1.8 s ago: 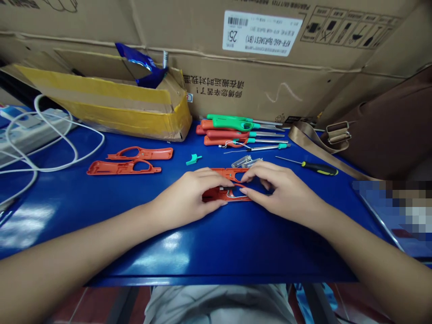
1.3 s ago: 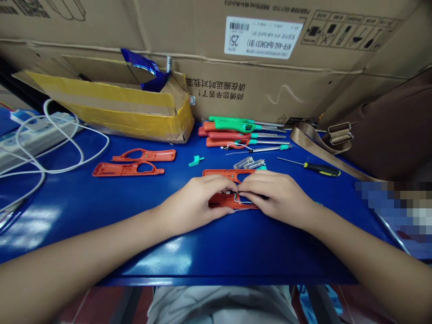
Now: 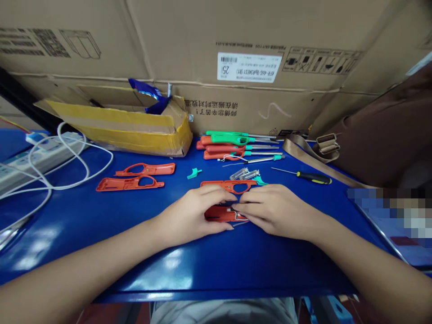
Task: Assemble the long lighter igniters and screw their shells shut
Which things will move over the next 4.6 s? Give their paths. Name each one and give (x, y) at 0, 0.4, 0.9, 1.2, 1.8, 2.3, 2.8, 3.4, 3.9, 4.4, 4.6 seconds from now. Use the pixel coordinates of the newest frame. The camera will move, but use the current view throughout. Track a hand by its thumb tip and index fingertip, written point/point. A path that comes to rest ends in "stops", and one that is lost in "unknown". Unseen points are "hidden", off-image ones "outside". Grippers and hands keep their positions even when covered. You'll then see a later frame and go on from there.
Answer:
teal plastic trigger: (194, 174) (194, 173) (233, 195) (236, 199) (277, 167) (243, 203) (242, 200) (248, 208) (243, 209) stops
left hand: (232, 226)/(237, 203) (196, 175)/(194, 172) (231, 203)/(226, 207) (237, 206)/(229, 212) (230, 207)/(235, 204) (239, 221)/(236, 215) (233, 209)/(232, 211) (228, 211)/(233, 209) stops
right hand: (244, 213)/(234, 210) (247, 199)/(240, 199) (235, 203)/(239, 196) (231, 213)/(235, 188) (268, 166)/(260, 168) (237, 191)/(243, 193) (247, 203)/(251, 210) (258, 209)/(259, 216) (255, 211)/(257, 219) (261, 208)/(253, 216) (258, 207)/(254, 215)

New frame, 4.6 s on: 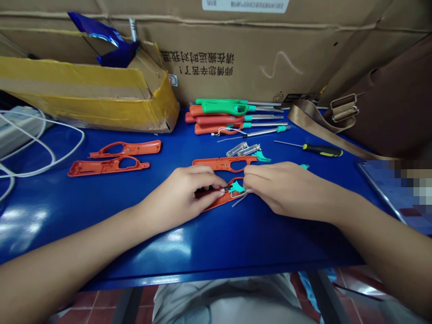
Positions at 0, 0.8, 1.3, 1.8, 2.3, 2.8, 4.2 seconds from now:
red lighter shell half with metal igniter tube: (226, 193) (228, 193) (231, 191) (230, 191) (231, 191) (231, 191) (238, 188)
left hand: (222, 192)/(228, 190) (221, 194)/(239, 184) (221, 204)/(241, 188) (220, 202)/(234, 194) (220, 202)/(240, 196) (220, 203)/(240, 196) (220, 201)/(244, 197)
right hand: (257, 186)/(252, 195) (248, 189)/(248, 199) (249, 193)/(245, 189) (248, 189)/(249, 192) (254, 191)/(258, 189) (253, 190)/(250, 192) (244, 173)/(245, 179)

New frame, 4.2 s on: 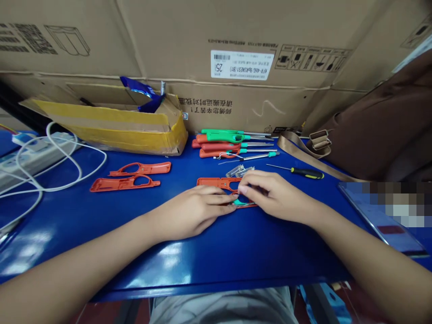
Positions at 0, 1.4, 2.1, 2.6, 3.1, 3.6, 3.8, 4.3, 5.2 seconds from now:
red lighter shell half with metal igniter tube: (236, 203) (228, 203) (226, 203) stops
clear plastic gas tank: (246, 171) (233, 197) (223, 188) (222, 195) (222, 196) (222, 197) (223, 198) (223, 195) (223, 194)
left hand: (222, 215)/(241, 211) (229, 203)/(234, 189) (222, 187)/(222, 195) (222, 193)/(222, 201) (220, 194)/(224, 200) (221, 196)/(223, 203) (222, 195)/(223, 203) (224, 194)/(222, 208) (219, 193)/(225, 198)
right hand: (241, 190)/(242, 196) (233, 200)/(236, 197) (237, 201)/(238, 204) (235, 200)/(235, 203) (235, 201)/(235, 205) (234, 199)/(235, 205) (234, 197)/(235, 204) (233, 197)/(234, 202) (234, 195)/(235, 199)

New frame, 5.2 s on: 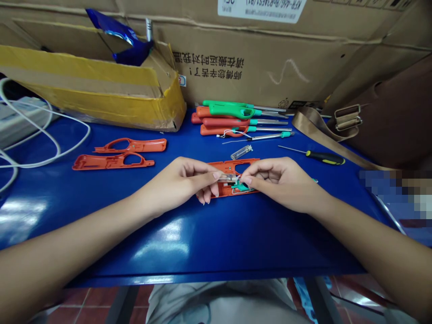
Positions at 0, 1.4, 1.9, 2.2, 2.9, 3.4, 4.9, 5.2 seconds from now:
teal plastic trigger: (241, 187) (241, 187) (241, 187) (234, 185) (235, 181) (237, 182) hidden (236, 181)
clear plastic gas tank: (227, 178) (227, 178) (224, 180) (217, 188) (215, 185) stops
left hand: (223, 178)/(230, 183) (228, 176)/(228, 187) (225, 178)/(226, 184) (214, 189)/(214, 192) (211, 192)/(219, 189) (214, 189)/(219, 187) (215, 186)/(218, 184) (217, 184)/(223, 183)
right hand: (241, 181)/(240, 184) (240, 182)/(239, 183) (239, 183)/(238, 186) (242, 189)/(235, 189) (243, 187)/(235, 189) (246, 182)/(239, 182) (243, 194)/(229, 184) (243, 192)/(230, 180)

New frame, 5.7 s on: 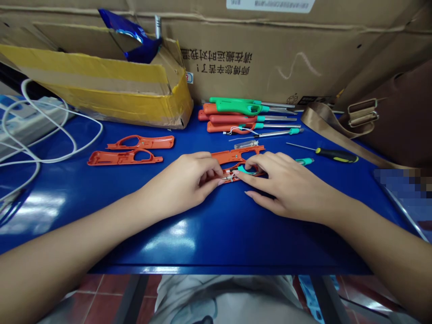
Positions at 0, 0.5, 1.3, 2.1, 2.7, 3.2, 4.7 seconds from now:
red lighter shell half with metal igniter tube: (232, 176) (232, 175) (232, 173) (236, 177) (237, 178) (237, 178) (240, 180)
left hand: (224, 179)/(224, 180) (224, 178)/(222, 177) (225, 180)/(233, 173) (227, 184)/(236, 184) (228, 185)/(237, 184) (223, 186)/(239, 183) (227, 187)/(243, 187)
right hand: (250, 192)/(237, 178) (249, 190)/(235, 174) (258, 172)/(252, 173) (254, 181)/(247, 182) (252, 181)/(248, 181) stops

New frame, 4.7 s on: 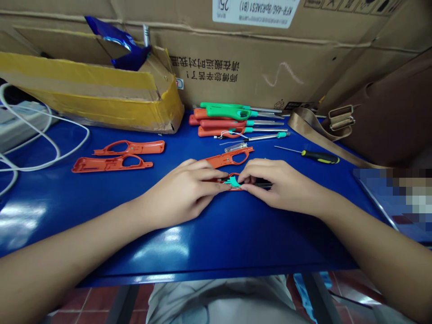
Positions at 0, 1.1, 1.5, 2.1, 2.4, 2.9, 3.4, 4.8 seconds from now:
red lighter shell half with metal igniter tube: (229, 184) (225, 185) (224, 188) (223, 189) (223, 189) (224, 184) (225, 177) (227, 194)
red lighter shell cover half: (225, 158) (227, 166) (224, 180) (223, 182) (223, 182) (224, 179) (225, 172) (227, 189)
left hand: (217, 191)/(233, 190) (209, 182)/(216, 161) (202, 189)/(204, 178) (204, 193)/(205, 180) (202, 192)/(204, 181) (210, 186)/(207, 179) (204, 178)/(199, 174) (219, 202)/(223, 193)
right hand: (244, 183)/(240, 186) (248, 165)/(245, 149) (236, 191)/(230, 174) (235, 192)/(229, 177) (236, 192)/(229, 175) (239, 188)/(230, 177) (248, 182)/(243, 174) (244, 198)/(238, 190)

